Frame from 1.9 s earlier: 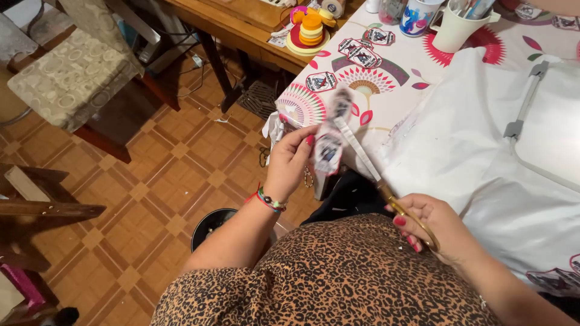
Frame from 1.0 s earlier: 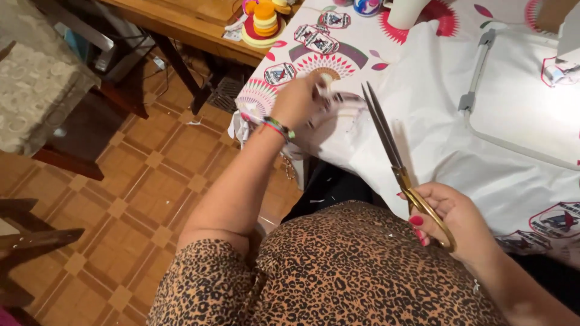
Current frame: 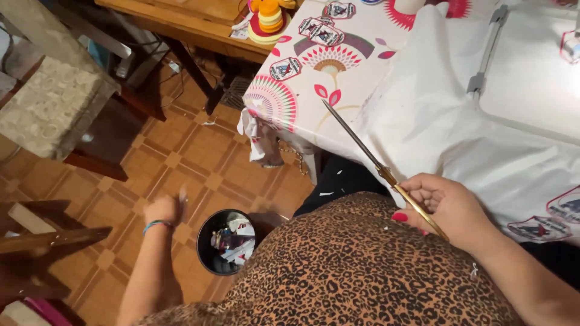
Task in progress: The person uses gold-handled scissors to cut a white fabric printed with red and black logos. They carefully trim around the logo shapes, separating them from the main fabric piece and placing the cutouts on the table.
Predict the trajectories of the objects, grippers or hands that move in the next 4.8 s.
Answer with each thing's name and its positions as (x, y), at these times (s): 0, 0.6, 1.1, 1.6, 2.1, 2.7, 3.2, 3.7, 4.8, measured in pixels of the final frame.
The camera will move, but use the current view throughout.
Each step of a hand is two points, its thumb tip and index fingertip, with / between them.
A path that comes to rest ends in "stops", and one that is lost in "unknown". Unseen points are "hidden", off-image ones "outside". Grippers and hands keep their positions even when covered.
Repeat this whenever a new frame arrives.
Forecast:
gold-handled scissors: (386, 175) (409, 174) (414, 179) (412, 178) (411, 177) (414, 179) (435, 166) (434, 161) (444, 181)
red and black logo patch: (182, 195) (332, 120) (331, 131) (329, 142) (291, 179) (336, 193) (401, 215) (364, 199) (260, 137)
left hand: (172, 207)/(176, 210) (329, 144)/(338, 126) (273, 189)/(285, 180) (329, 167)/(352, 147) (286, 194)/(293, 188) (297, 185)/(304, 176) (365, 234)/(405, 243) (336, 205)/(360, 199) (245, 164)/(262, 151)
right hand: (397, 222)/(398, 194) (418, 219)/(418, 198) (425, 227)/(425, 202) (422, 226)/(423, 199) (420, 224)/(420, 197) (422, 225)/(422, 199) (438, 215)/(438, 188) (437, 213)/(438, 189) (457, 221)/(458, 222)

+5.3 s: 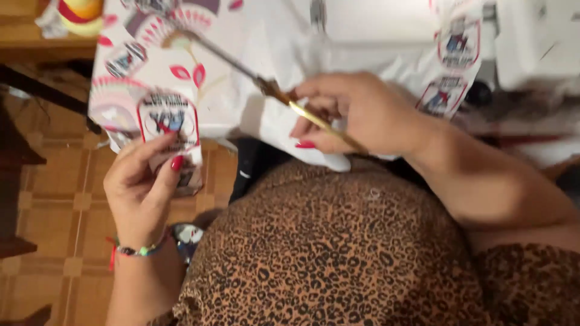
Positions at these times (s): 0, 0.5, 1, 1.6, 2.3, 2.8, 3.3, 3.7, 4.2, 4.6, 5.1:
gold-handled scissors: (270, 90) (273, 64) (286, 7) outside outside outside (240, 71) (256, 61) (252, 51) (228, 59) (273, 142)
red and black logo patch: (169, 120) (248, 79) (241, 31) outside outside (311, 12) (226, 96) (251, 109) (246, 99) (224, 95) (178, 86)
red and black logo patch: (186, 176) (278, 137) (294, 122) (379, 32) (486, 56) (346, 102) (246, 146) (247, 164) (233, 153) (209, 146) (172, 143)
large white fabric with logos: (304, 59) (304, 59) (348, 128) (288, 59) (340, 95) (291, 84) stops
left hand: (177, 156)/(172, 135) (267, 151)/(252, 132) (386, 204)/(396, 176) (397, 96)/(394, 92) (316, 39)/(296, 42) (274, 192)/(280, 181) (240, 125)/(231, 106) (231, 136)/(240, 153) (122, 156)/(102, 143) (224, 141)/(210, 118) (163, 126)/(169, 135)
right hand: (305, 142)/(285, 105) (277, 116)/(280, 80) (295, 86)/(287, 12) outside outside (363, 67)/outside (245, 129)/(245, 93) (259, 118)/(265, 88) (252, 107)/(263, 82) (230, 118)/(240, 98) (303, 169)/(288, 148)

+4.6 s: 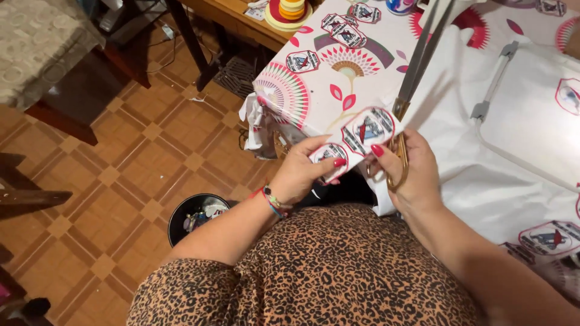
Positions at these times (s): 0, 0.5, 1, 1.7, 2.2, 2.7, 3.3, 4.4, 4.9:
gold-handled scissors: (400, 110) (373, 186) (366, 173) (365, 175) (361, 171) (363, 172) (355, 165) (330, 140) (390, 131)
red and black logo patch: (368, 130) (342, 106) (353, 116) (353, 116) (358, 119) (357, 120) (355, 123) (340, 110) (340, 110)
red and black logo patch: (329, 159) (304, 141) (316, 142) (316, 142) (322, 144) (319, 144) (322, 144) (307, 127) (356, 70)
left hand: (339, 162)/(336, 139) (310, 125)/(308, 134) (324, 131)/(320, 140) (325, 132)/(322, 138) (331, 135)/(325, 141) (329, 135)/(324, 141) (331, 135)/(325, 141) (311, 117)/(308, 122) (354, 63)/(351, 62)
right hand: (372, 150)/(382, 140) (390, 223)/(380, 198) (376, 212)/(375, 192) (374, 210)/(369, 193) (375, 204)/(364, 191) (374, 204)/(368, 193) (366, 190)/(359, 189) (336, 145)/(334, 162) (390, 155)/(376, 153)

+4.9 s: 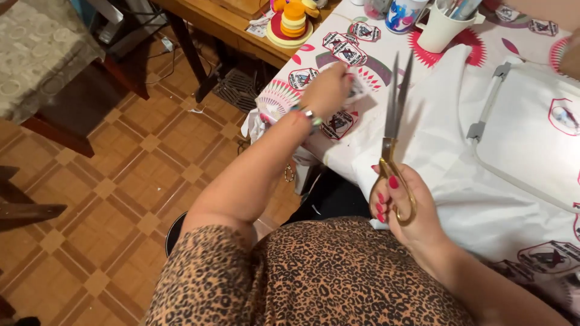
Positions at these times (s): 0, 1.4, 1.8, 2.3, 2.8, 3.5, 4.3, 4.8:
gold-handled scissors: (388, 149) (365, 146) (350, 173) (346, 183) (347, 183) (344, 191) (347, 187) (343, 186)
red and black logo patch: (338, 123) (336, 178) (304, 158) (304, 154) (307, 152) (311, 164) (315, 163) (316, 165)
red and black logo patch: (353, 86) (366, 107) stops
left hand: (352, 79)/(349, 78) (346, 185)/(346, 172) (306, 159)/(302, 156) (303, 149)/(300, 149) (308, 148)/(307, 150) (315, 163)/(317, 156) (323, 162)/(323, 156) (326, 159)/(326, 153)
right hand: (389, 173)/(375, 170) (354, 187)/(367, 161) (349, 207)/(353, 183) (349, 219)/(352, 201) (349, 215)/(353, 201) (356, 223)/(353, 212) (356, 221)/(354, 209) (351, 216)/(349, 208)

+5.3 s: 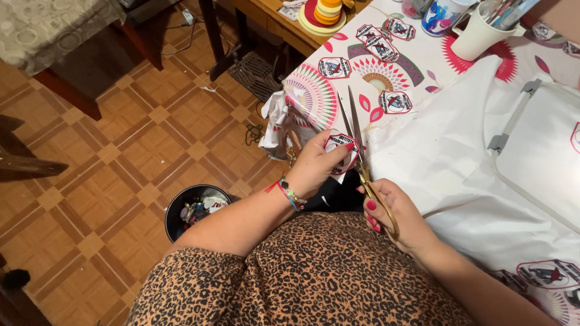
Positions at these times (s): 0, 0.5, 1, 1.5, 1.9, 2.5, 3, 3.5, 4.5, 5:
gold-handled scissors: (363, 172) (360, 165) (383, 147) (390, 144) (361, 177) (360, 171) (359, 170) (357, 167) (368, 158) (375, 156)
red and black logo patch: (340, 154) (340, 149) (348, 179) (350, 169) (323, 138) (325, 140) (328, 142) (330, 144) (330, 154) (337, 162)
left hand: (351, 145)/(350, 139) (349, 139)/(347, 136) (354, 183)/(355, 174) (362, 173)/(356, 158) (337, 133)/(330, 125) (339, 132)/(333, 128) (343, 136)/(338, 133) (342, 134)/(338, 133) (344, 165)/(340, 151) (348, 155)/(347, 146)
right hand: (365, 199)/(362, 196) (359, 182)/(361, 193) (366, 186)/(384, 166) (370, 177)/(378, 165) (364, 209)/(363, 197) (366, 204)/(365, 196) (364, 198)/(359, 193) (363, 192)/(354, 188) (361, 186)/(367, 179) (366, 186)/(370, 173)

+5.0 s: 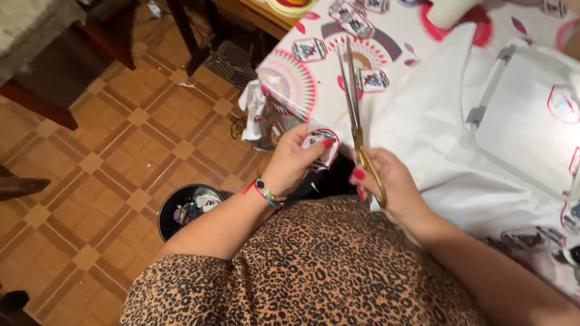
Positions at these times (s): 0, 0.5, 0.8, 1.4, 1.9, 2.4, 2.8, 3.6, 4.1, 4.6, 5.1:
gold-handled scissors: (358, 139) (345, 157) (345, 155) (348, 159) (348, 161) (352, 166) (355, 168) (353, 167) (353, 171) stops
red and black logo patch: (321, 149) (314, 137) (315, 139) (313, 142) (312, 144) (307, 148) (306, 147) (316, 155) (310, 158) (312, 159) (307, 160)
left hand: (331, 141)/(329, 131) (319, 124)/(316, 120) (324, 126)/(321, 121) (324, 129)/(321, 123) (322, 136)/(320, 131) (322, 140)/(319, 133) (311, 131)/(311, 132) (321, 140)/(321, 140) (318, 144)/(319, 142) (324, 145)/(325, 142) (316, 149)/(318, 146)
right hand: (351, 171)/(356, 157) (344, 191)/(346, 172) (345, 187)/(344, 169) (350, 192)/(347, 176) (351, 197)/(349, 178) (357, 205)/(355, 183) (361, 208)/(358, 187) (358, 204)/(353, 184) (359, 210)/(355, 188) (360, 210)/(355, 188) (360, 215)/(358, 192)

